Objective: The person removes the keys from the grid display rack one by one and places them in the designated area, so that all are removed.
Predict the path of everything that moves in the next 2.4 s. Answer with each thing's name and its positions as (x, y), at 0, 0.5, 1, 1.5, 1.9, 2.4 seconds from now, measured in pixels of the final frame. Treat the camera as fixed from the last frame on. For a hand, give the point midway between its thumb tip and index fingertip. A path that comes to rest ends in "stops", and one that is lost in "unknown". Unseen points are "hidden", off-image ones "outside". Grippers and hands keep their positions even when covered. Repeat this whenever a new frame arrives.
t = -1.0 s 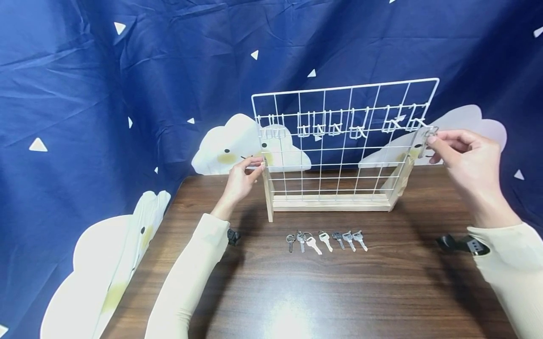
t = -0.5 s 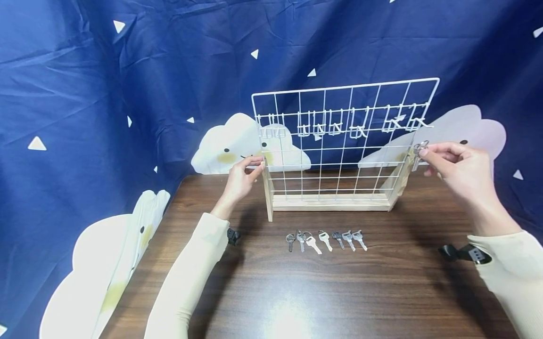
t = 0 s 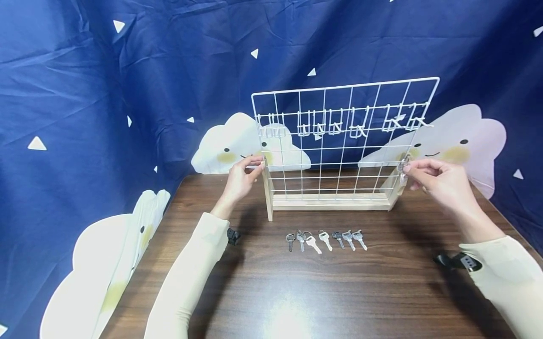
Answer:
silver key with ring: (403, 170) (394, 185) (386, 197) (377, 212) (374, 223) (371, 233)
right hand: (410, 168) (402, 183) (393, 195) (386, 209) (382, 219) (380, 231)

